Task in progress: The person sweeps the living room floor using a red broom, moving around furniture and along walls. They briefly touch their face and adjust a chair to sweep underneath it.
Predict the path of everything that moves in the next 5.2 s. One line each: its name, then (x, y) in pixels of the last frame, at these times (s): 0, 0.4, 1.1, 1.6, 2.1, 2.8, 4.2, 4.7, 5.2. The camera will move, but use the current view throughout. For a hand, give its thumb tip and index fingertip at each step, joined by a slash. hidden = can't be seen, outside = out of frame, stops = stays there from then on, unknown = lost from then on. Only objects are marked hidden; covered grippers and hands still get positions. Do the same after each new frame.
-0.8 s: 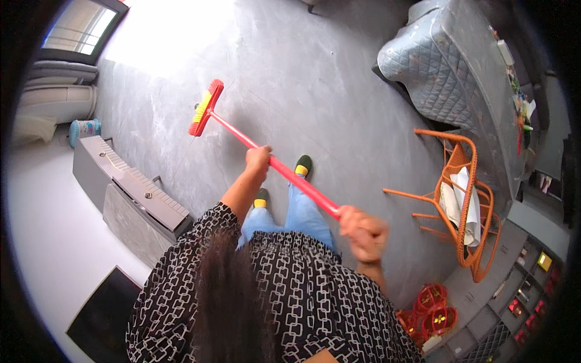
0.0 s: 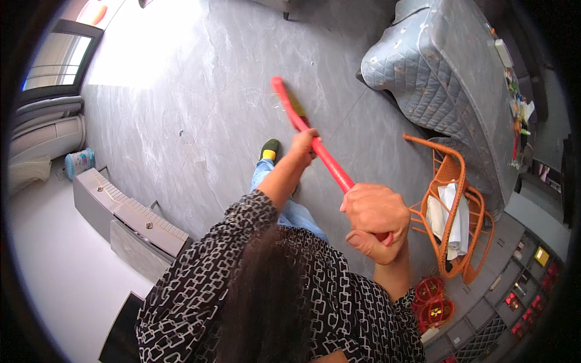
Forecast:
red broom: (300, 124) (210, 95) (286, 73) (398, 50) (355, 27) outside outside outside outside
left hand: (315, 132)/(314, 134) (244, 110)/(244, 114) (301, 102)/(298, 105) (387, 79)/(385, 82) (343, 59)/(341, 60) (375, 20)/(375, 21) outside unknown
right hand: (346, 234)/(374, 230) (314, 159)/(327, 167) (427, 146)/(434, 156) (465, 93)/(478, 100) (472, 81)/(474, 93) outside unknown

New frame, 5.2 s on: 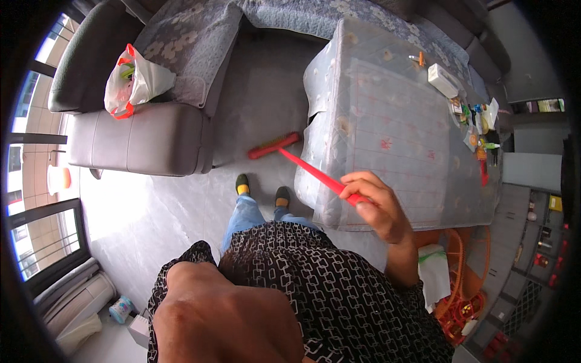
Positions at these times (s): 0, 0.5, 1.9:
red broom: (304, 165) (283, 173) (282, 105)
right hand: (360, 211)/(352, 198) (322, 246)/(325, 236) (315, 165)/(319, 162)

